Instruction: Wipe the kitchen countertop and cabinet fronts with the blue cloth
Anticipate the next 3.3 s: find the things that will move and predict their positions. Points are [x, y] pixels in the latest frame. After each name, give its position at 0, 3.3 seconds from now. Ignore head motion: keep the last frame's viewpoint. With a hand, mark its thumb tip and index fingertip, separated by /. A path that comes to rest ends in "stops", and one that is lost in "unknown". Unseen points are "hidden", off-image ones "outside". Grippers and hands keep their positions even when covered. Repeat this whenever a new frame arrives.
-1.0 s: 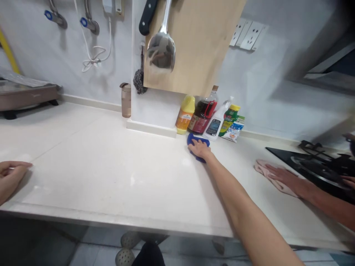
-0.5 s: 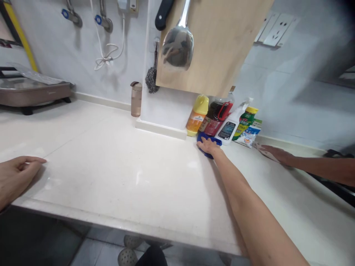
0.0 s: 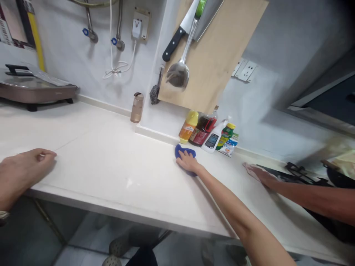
blue cloth: [185, 157] [120, 192]
right hand: [177, 158]/[180, 151] [112, 222]/[111, 198]

